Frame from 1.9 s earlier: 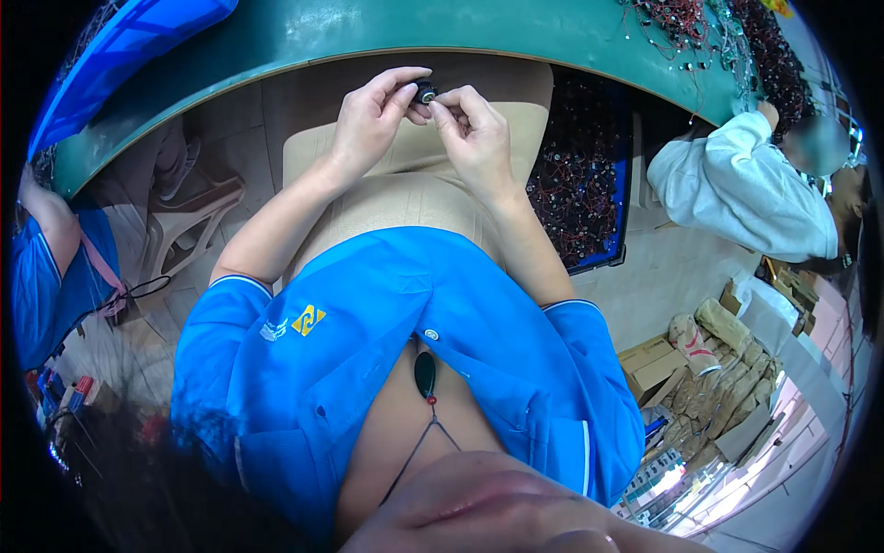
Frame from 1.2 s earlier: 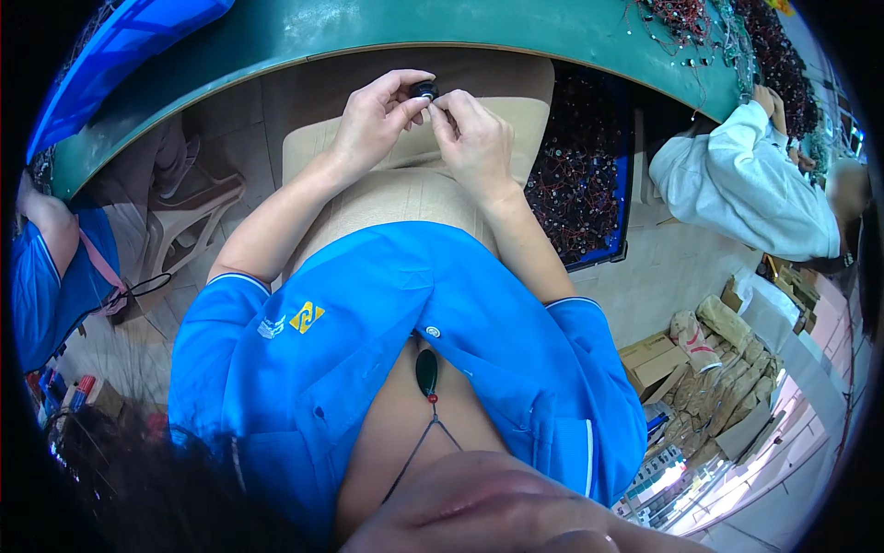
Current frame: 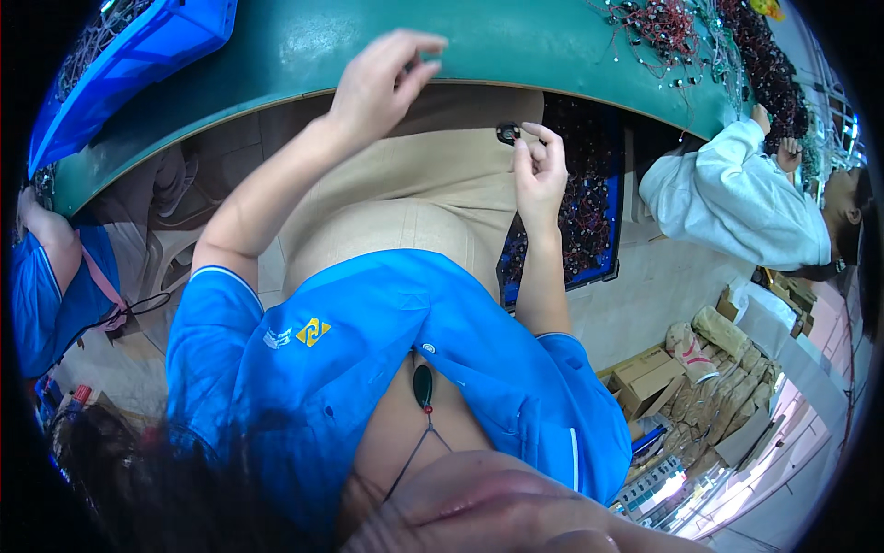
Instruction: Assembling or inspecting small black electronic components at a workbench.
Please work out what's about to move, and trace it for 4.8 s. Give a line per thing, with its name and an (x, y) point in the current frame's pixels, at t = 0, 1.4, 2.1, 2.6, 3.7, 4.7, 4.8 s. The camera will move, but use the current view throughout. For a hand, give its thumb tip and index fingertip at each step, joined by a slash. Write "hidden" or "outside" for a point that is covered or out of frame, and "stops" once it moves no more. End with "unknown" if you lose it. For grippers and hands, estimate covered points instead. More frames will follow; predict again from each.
black plastic housing: hidden (375, 14) (386, 8) hidden (385, 17) (413, 151) (412, 149)
left hand: (432, 63)/(444, 43) outside outside outside outside (403, 155)/(414, 135) (401, 153)/(411, 134)
right hand: (518, 148)/(522, 130) (638, 77)/(644, 69) (697, 14)/(699, 17) (401, 210)/(391, 146) (449, 200)/(451, 138) (432, 171)/(433, 167) (431, 171)/(429, 167)

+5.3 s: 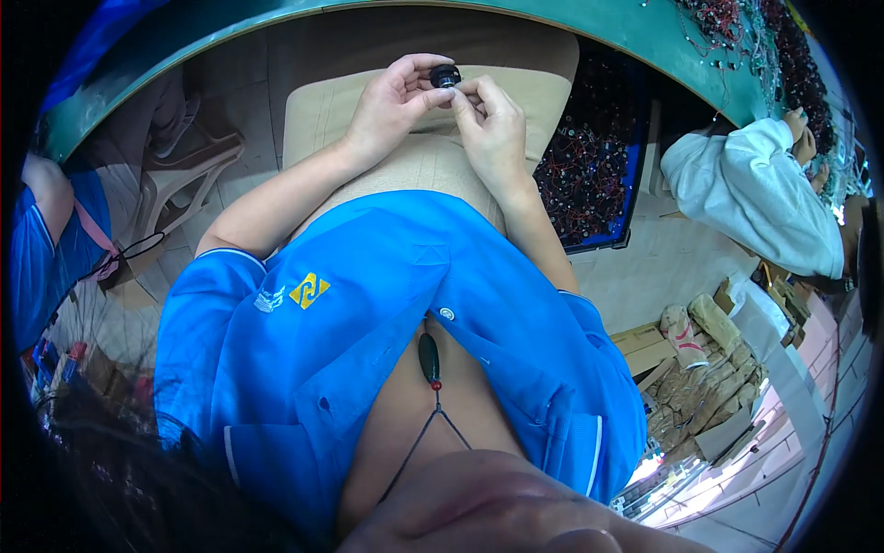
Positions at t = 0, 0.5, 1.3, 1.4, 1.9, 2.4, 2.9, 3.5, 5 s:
black plastic housing: (445, 76) (444, 78) (450, 89) (461, 87) hidden hidden hidden hidden hidden
small round component with wires: (449, 84) (449, 87) (455, 98) (465, 94) hidden hidden hidden hidden hidden
black plastic housing: hidden hidden hidden hidden hidden hidden outside outside (449, 17)
left hand: (443, 86)/(450, 61) (443, 91)/(451, 68) (452, 96)/(457, 77) (462, 92)/(467, 77) outside outside outside outside (435, 19)/outside
right hand: (452, 98)/(458, 101) (458, 99)/(467, 105) (465, 110)/(470, 115) (471, 108)/(475, 113) (610, 132)/(627, 128) (667, 57)/(667, 52) outside unknown

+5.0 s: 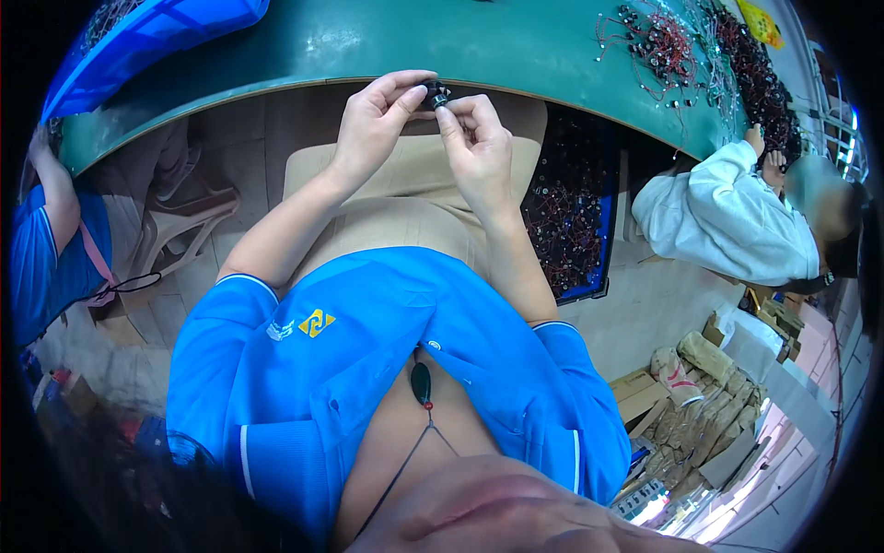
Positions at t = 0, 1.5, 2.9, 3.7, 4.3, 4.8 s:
black plastic housing: (434, 94) (493, 132) hidden hidden hidden hidden
small round component with wires: (441, 100) (495, 128) hidden hidden hidden hidden
black plastic housing: hidden hidden outside (459, 42) (456, 99) (437, 105)
small round component with wires: hidden hidden hidden (511, 59) (452, 107) (439, 112)
left hand: (422, 96)/(433, 76) (446, 113)/(455, 91) outside (457, 50)/(472, 35) (447, 107)/(455, 87) (435, 120)/(439, 98)
right hand: (443, 116)/(445, 118) (500, 146)/(506, 147) (619, 48)/(625, 55) (517, 70)/(513, 70) (461, 118)/(458, 120) (446, 125)/(443, 131)

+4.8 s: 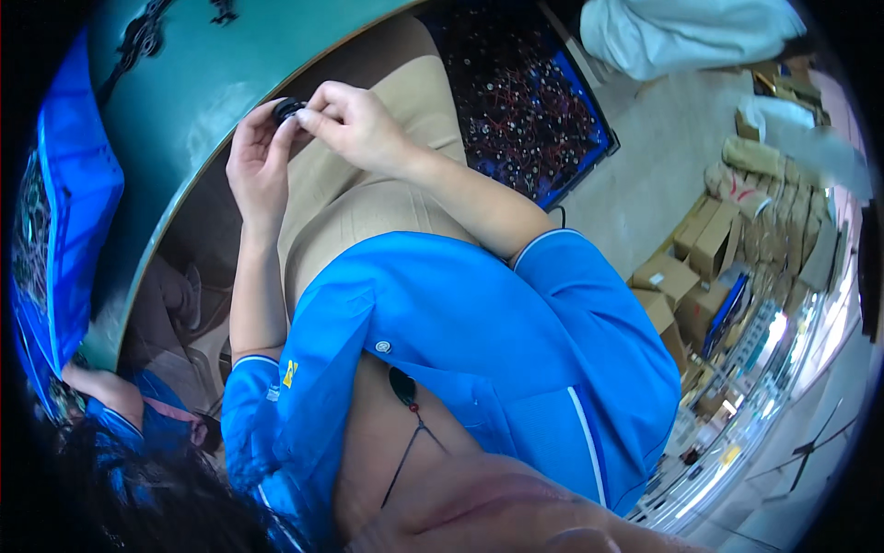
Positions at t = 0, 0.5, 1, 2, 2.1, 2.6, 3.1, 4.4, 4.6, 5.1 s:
black plastic housing: (287, 111) (308, 120) hidden hidden hidden hidden hidden hidden hidden hidden
small round component with wires: (294, 113) (315, 125) hidden hidden hidden hidden hidden hidden hidden hidden
black plastic housing: hidden hidden hidden (191, 10) (203, 4) (209, 49) (211, 49) (314, 186) (304, 183) (301, 176)
small round component with wires: hidden hidden hidden hidden hidden hidden hidden hidden (271, 125) (314, 179)
left hand: (294, 123)/(285, 103) (313, 122)/(303, 108) (370, 113)/(362, 87) (197, 7)/(184, 6) (210, 2)/(200, 4) (211, 46)/(195, 45) (219, 48)/(206, 43) (324, 204)/(324, 186) (305, 185)/(304, 167) (297, 182)/(298, 164)
right hand: (309, 118)/(313, 124) (334, 127)/(342, 130) (509, 149)/(515, 149) outside outside outside outside outside (280, 131)/(291, 135) (322, 189)/(323, 193)

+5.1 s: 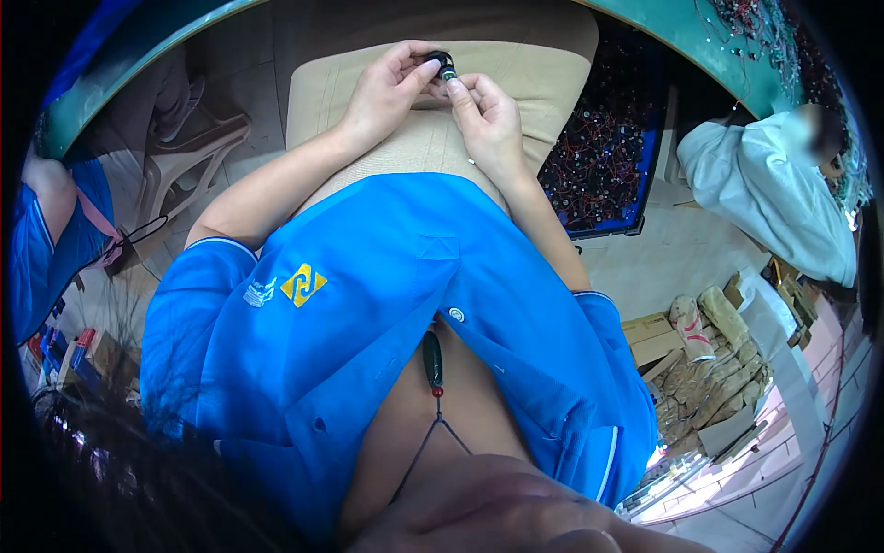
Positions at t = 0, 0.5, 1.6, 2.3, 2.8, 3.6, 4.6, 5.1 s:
black plastic housing: (439, 64) (445, 69) (468, 64) hidden hidden hidden hidden hidden
small round component with wires: (449, 76) (451, 79) (474, 69) hidden hidden hidden hidden hidden
black plastic housing: hidden hidden hidden hidden outside outside (437, 77) (438, 76)
small round component with wires: hidden hidden hidden hidden hidden outside (448, 82) (441, 84)
left hand: (433, 66)/(444, 53) (442, 85)/(449, 58) (452, 44)/(457, 23) unknown
right hand: (449, 91)/(445, 94) (456, 92)/(451, 95) (471, 89)/(476, 92) (640, 133)/(645, 130) (736, 64)/(738, 61) (700, 3)/(701, 9) (457, 96)/(461, 96) (451, 101)/(452, 95)

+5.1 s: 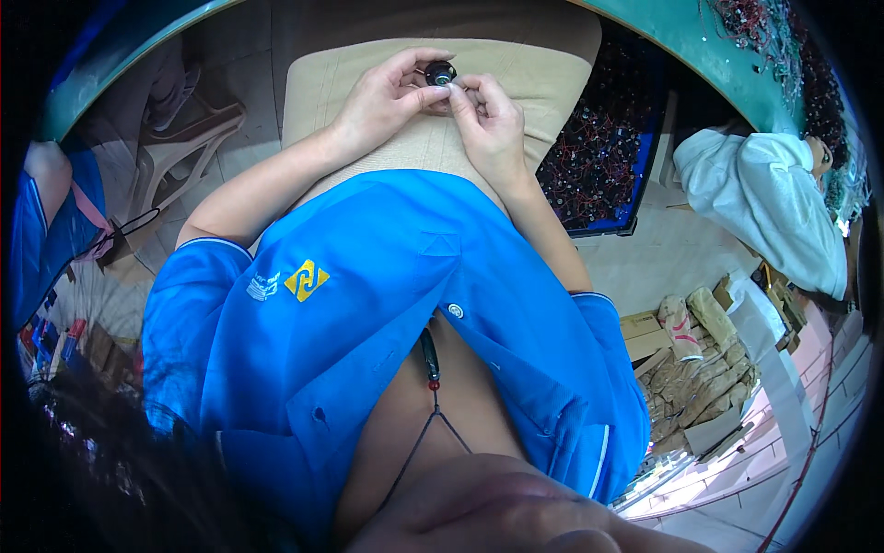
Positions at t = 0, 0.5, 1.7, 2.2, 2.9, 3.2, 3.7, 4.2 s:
black plastic housing: (439, 72) (435, 75) (603, 99) hidden hidden hidden hidden hidden
small round component with wires: (442, 80) (442, 82) (603, 98) hidden hidden hidden hidden hidden
right hand: (451, 98)/(452, 92) (446, 93)/(450, 99) (593, 116)/(591, 121) (602, 138)/(612, 135) (562, 104)/(566, 97) (564, 94)/(568, 86) (705, 21)/(712, 23) outside

